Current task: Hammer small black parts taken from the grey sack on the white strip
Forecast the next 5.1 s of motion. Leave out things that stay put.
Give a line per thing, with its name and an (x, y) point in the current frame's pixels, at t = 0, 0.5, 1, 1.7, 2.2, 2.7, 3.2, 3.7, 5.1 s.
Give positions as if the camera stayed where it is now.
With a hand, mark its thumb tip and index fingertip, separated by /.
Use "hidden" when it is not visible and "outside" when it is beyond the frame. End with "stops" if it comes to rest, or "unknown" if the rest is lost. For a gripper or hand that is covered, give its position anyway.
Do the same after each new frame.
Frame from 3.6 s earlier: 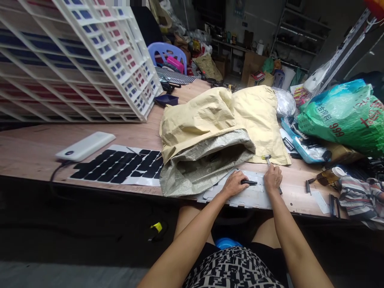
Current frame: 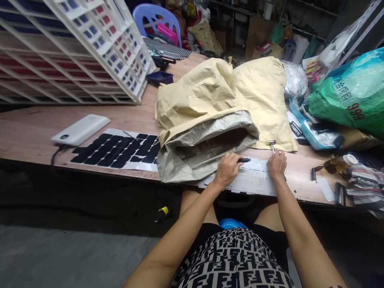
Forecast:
small hammer with yellow tip: (275, 156) (263, 174) (260, 177) (281, 155) (278, 157) (279, 157) (279, 158) (278, 158) (264, 179)
small black plastic part: (242, 160) (246, 169) (246, 169) (246, 169) (246, 189) hidden hidden hidden hidden
left hand: (241, 160)/(242, 158) (246, 171)/(247, 167) (247, 172)/(247, 167) (246, 172)/(246, 168) (246, 190)/(247, 188) (235, 206)/(234, 206) (213, 141)/(212, 140) (218, 147)/(218, 144) (250, 172)/(252, 169)
right hand: (276, 155)/(276, 150) (265, 180)/(263, 173) (261, 182)/(258, 174) (280, 156)/(280, 150) (277, 157)/(278, 152) (277, 157)/(278, 152) (277, 157)/(278, 152) (277, 157)/(278, 153) (265, 184)/(262, 175)

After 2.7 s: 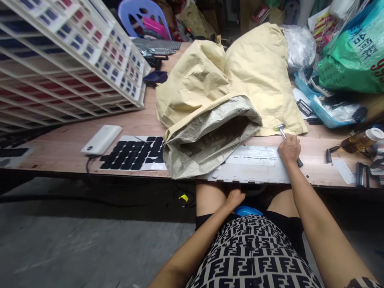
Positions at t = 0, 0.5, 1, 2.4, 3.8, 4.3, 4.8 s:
small hammer with yellow tip: (287, 142) (287, 143) (287, 143) (271, 167) (279, 139) stops
left hand: (246, 194)/(246, 194) (215, 134)/(214, 133) (221, 139)/(221, 136) (257, 161)/(258, 157) (246, 192)/(246, 196) (230, 148)/(231, 150) unknown
right hand: (285, 141)/(286, 136) (285, 141)/(286, 136) (285, 142)/(286, 137) (272, 172)/(269, 163) (277, 139)/(278, 133) stops

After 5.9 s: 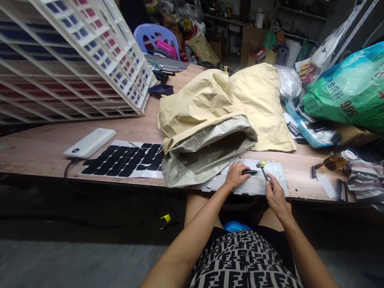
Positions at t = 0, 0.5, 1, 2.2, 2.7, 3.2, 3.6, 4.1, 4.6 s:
small hammer with yellow tip: (266, 178) (265, 181) (268, 165) (273, 159) (274, 160) (273, 161) (273, 159) (268, 182) (261, 185)
left hand: (250, 175)/(251, 170) (250, 175)/(251, 170) (250, 175)/(250, 171) (239, 206)/(239, 205) (217, 139)/(217, 138) (220, 139)/(216, 137) (255, 180)/(252, 175) (252, 177)/(252, 172) (252, 177)/(251, 170)
right hand: (268, 182)/(266, 173) (265, 186)/(263, 176) (269, 168)/(267, 160) (271, 159)/(272, 153) (271, 159)/(272, 153) (271, 159)/(272, 154) (273, 158)/(272, 152) (269, 187)/(266, 177) (262, 189)/(259, 179)

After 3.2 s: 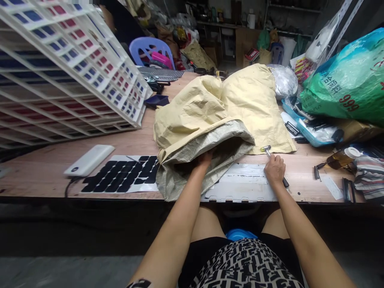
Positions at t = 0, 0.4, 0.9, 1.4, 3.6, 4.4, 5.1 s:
small hammer with yellow tip: (273, 162) (273, 161) (267, 186) (261, 190) (275, 185) (276, 183) (265, 190)
left hand: (217, 144)/(212, 142) (255, 185)/(252, 179) (252, 181)/(252, 176) (252, 181)/(251, 174) (212, 155)/(211, 154) (249, 181)/(249, 176) (249, 180)/(250, 177)
right hand: (271, 161)/(271, 155) (273, 160)/(271, 153) (268, 192)/(265, 181) (262, 195)/(258, 184) (275, 187)/(273, 176) (277, 186)/(275, 180) (267, 195)/(263, 185)

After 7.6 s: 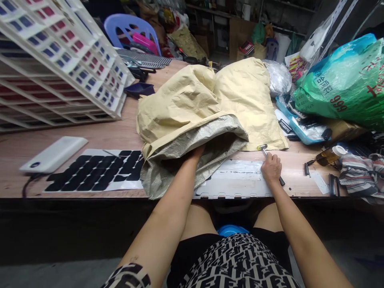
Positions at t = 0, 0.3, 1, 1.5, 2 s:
small hammer with yellow tip: (269, 161) (269, 161) (270, 161) (270, 161) (258, 185)
right hand: (268, 160)/(268, 154) (268, 160)/(268, 154) (268, 160)/(268, 154) (270, 161)/(268, 154) (259, 189)/(255, 181)

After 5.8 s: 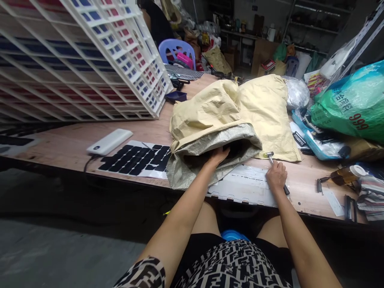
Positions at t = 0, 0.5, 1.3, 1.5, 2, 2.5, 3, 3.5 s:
small hammer with yellow tip: (275, 169) (275, 168) (276, 168) (282, 176) (267, 195) (272, 177) (276, 170) (276, 169)
small black plastic part: hidden (218, 162) (252, 182) (252, 181) (252, 181) (252, 181) (255, 199) hidden
left hand: (227, 149)/(225, 142) (219, 166)/(218, 164) (252, 185)/(252, 180) (253, 185)/(253, 180) (253, 184)/(254, 180) (253, 184)/(254, 180) (253, 203)/(256, 198) (246, 209)/(243, 207)
right hand: (273, 167)/(274, 163) (273, 168)/(274, 163) (277, 168)/(276, 163) (279, 179)/(278, 172) (267, 198)/(265, 190) (271, 180)/(270, 173) (274, 168)/(275, 164) (274, 168)/(275, 164)

